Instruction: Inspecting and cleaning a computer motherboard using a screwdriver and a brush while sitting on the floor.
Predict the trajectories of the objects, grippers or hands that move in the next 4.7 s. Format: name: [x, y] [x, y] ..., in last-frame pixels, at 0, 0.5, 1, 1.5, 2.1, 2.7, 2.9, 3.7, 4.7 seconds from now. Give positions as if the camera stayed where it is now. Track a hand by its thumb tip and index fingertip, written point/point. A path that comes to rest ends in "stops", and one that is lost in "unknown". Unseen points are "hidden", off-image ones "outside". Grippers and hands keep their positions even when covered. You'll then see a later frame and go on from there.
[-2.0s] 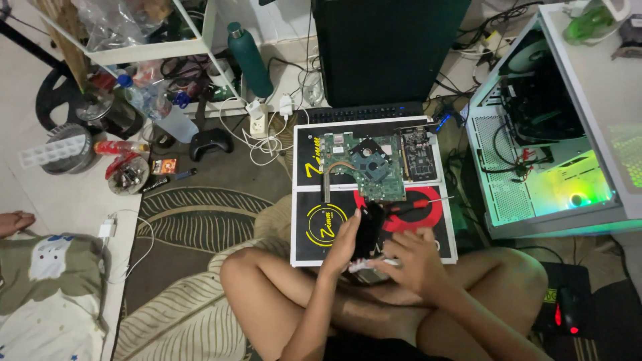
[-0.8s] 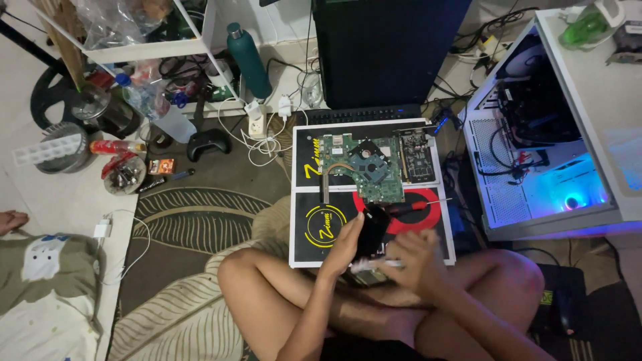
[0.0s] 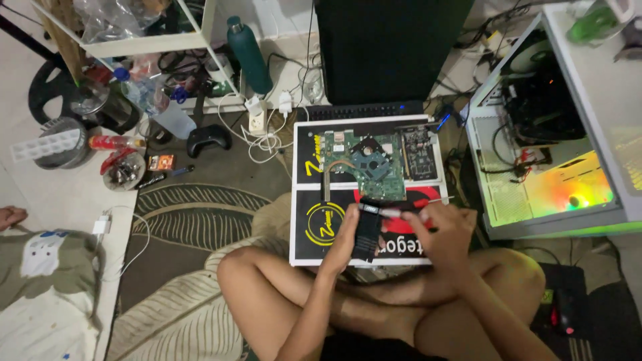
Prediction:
black finned heatsink: [367, 233] [374, 225] [368, 227] [369, 226] [371, 225] [370, 222] stops
white toothbrush: [397, 215] [384, 251] [389, 240] [395, 224] [390, 232] [390, 226] [381, 250] [406, 216] [386, 238]
left hand: [356, 209]/[373, 209] [361, 216]/[368, 205] [363, 205]/[365, 193] [365, 210]/[368, 195] [361, 211]/[364, 198] stops
right hand: [404, 215]/[423, 224] [381, 257]/[379, 249] [382, 240]/[398, 245] [388, 224]/[409, 232] [386, 231]/[406, 241] [385, 228]/[405, 233] [367, 251]/[392, 247] [398, 215]/[411, 218] [375, 238]/[396, 234]

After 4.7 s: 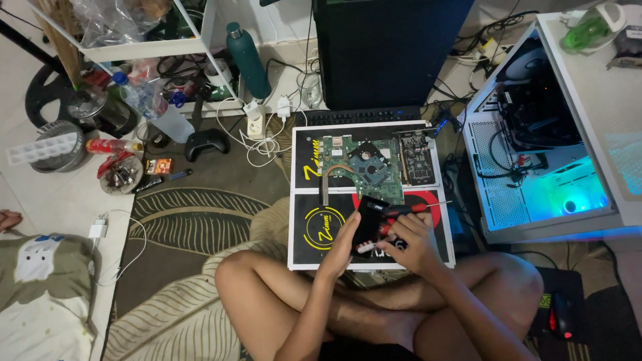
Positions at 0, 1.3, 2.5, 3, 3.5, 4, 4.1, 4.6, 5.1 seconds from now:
white toothbrush: [382, 243] [390, 230] [385, 240] [403, 217] [401, 221] [378, 253] [392, 230] [384, 242] [396, 229]
left hand: [356, 216]/[357, 208] [365, 206]/[364, 202] [360, 212]/[359, 210] [368, 205]/[367, 204] [365, 210]/[364, 207] [362, 216]/[363, 213] [363, 216]/[364, 213] [361, 217]/[367, 211] [358, 217]/[376, 207]
right hand: [371, 243]/[392, 240] [378, 231]/[397, 229] [373, 239]/[395, 235] [396, 216]/[409, 219] [392, 221]/[406, 225] [364, 253]/[386, 245] [382, 229]/[400, 229] [374, 240]/[393, 239] [390, 228]/[405, 227]

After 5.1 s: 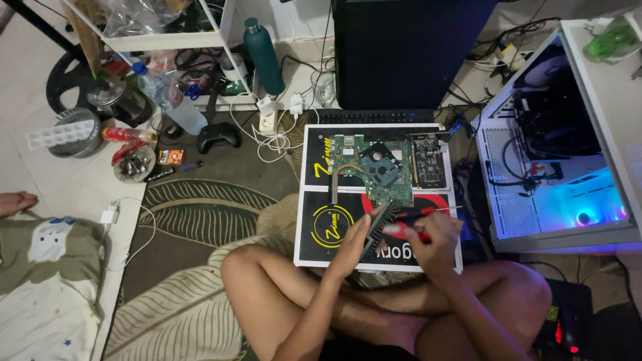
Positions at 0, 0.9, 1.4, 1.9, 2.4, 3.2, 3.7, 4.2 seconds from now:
white toothbrush: [406, 232] [406, 232] [403, 233] [388, 252] [414, 224] [393, 243] stops
right hand: [400, 231]/[415, 231] [399, 230]/[413, 231] [395, 232]/[411, 234] [376, 254]/[397, 246] [411, 221]/[421, 226] [386, 244]/[404, 242] stops

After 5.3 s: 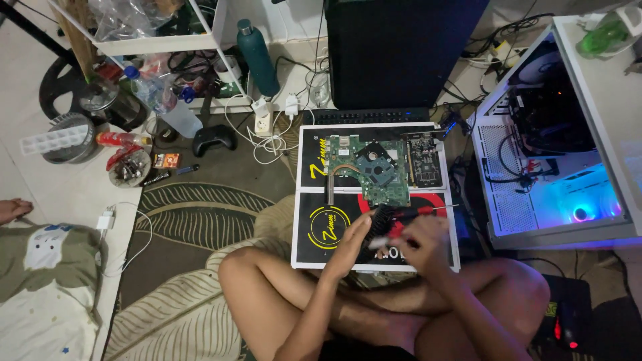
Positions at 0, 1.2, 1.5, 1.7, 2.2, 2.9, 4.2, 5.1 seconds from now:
black finned heatsink: [378, 228] [365, 229] [366, 231] [366, 234] [368, 234] [372, 238] [369, 240] [360, 233]
white toothbrush: [394, 241] [400, 239] [398, 238] [397, 241] [384, 248] [393, 238] [403, 232] [385, 266]
left hand: [367, 220]/[380, 213] [354, 205]/[368, 209] [357, 207]/[369, 203] [362, 215]/[369, 207] [362, 219]/[362, 209] [367, 216]/[377, 201] [365, 219]/[379, 208] [352, 210]/[366, 198]
right hand: [386, 241]/[403, 238] [393, 246]/[405, 236] [389, 240]/[403, 234] [387, 242]/[403, 237] [377, 249]/[395, 247] [392, 237]/[405, 241] [404, 229]/[415, 232] [383, 267]/[395, 259]

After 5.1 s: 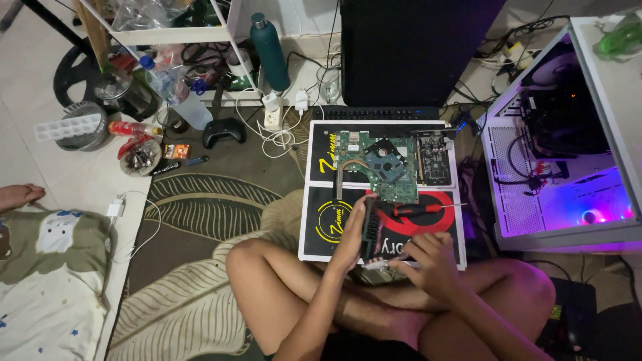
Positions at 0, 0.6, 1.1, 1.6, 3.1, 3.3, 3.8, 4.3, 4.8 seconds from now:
white toothbrush: [392, 263] [387, 268] [401, 230] [397, 238] [386, 276] [402, 255] [402, 246] [386, 266] [388, 263]
left hand: [362, 205]/[376, 194] [371, 210]/[385, 199] [375, 212]/[389, 201] [376, 212]/[389, 200] [371, 211]/[386, 201] [368, 209]/[383, 195] [373, 210]/[387, 199] [369, 207]/[383, 197] [366, 206]/[380, 194]
right hand: [391, 263]/[402, 256] [373, 268]/[395, 262] [399, 232]/[414, 236] [397, 238]/[411, 241] [387, 275]/[386, 268] [406, 256]/[405, 250] [397, 249]/[411, 246] [384, 266]/[393, 258] [384, 264]/[398, 253]

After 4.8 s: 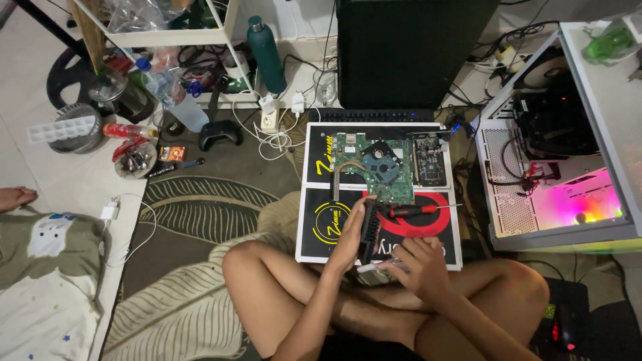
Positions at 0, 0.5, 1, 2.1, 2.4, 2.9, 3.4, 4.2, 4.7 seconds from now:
black finned heatsink: [368, 232] [372, 235] [372, 237] [372, 225] [378, 223] [380, 240] [375, 242] stops
white toothbrush: [383, 264] [399, 232] [393, 236] [416, 213] [425, 218] [387, 270] [398, 260] [391, 258] [443, 242]
left hand: [362, 207]/[376, 195] [369, 210]/[381, 200] [367, 211]/[381, 203] [366, 206]/[368, 198] [401, 234]/[391, 207] [395, 253]/[396, 231] [394, 255]/[392, 232] [393, 262]/[394, 236] [390, 261]/[395, 238]
right hand: [380, 265]/[394, 253] [396, 231]/[412, 235] [385, 237]/[404, 237] [413, 216]/[418, 217] [428, 225]/[423, 219] [392, 288]/[388, 274] [404, 283]/[399, 275] [392, 260]/[404, 253] [451, 245]/[462, 242]

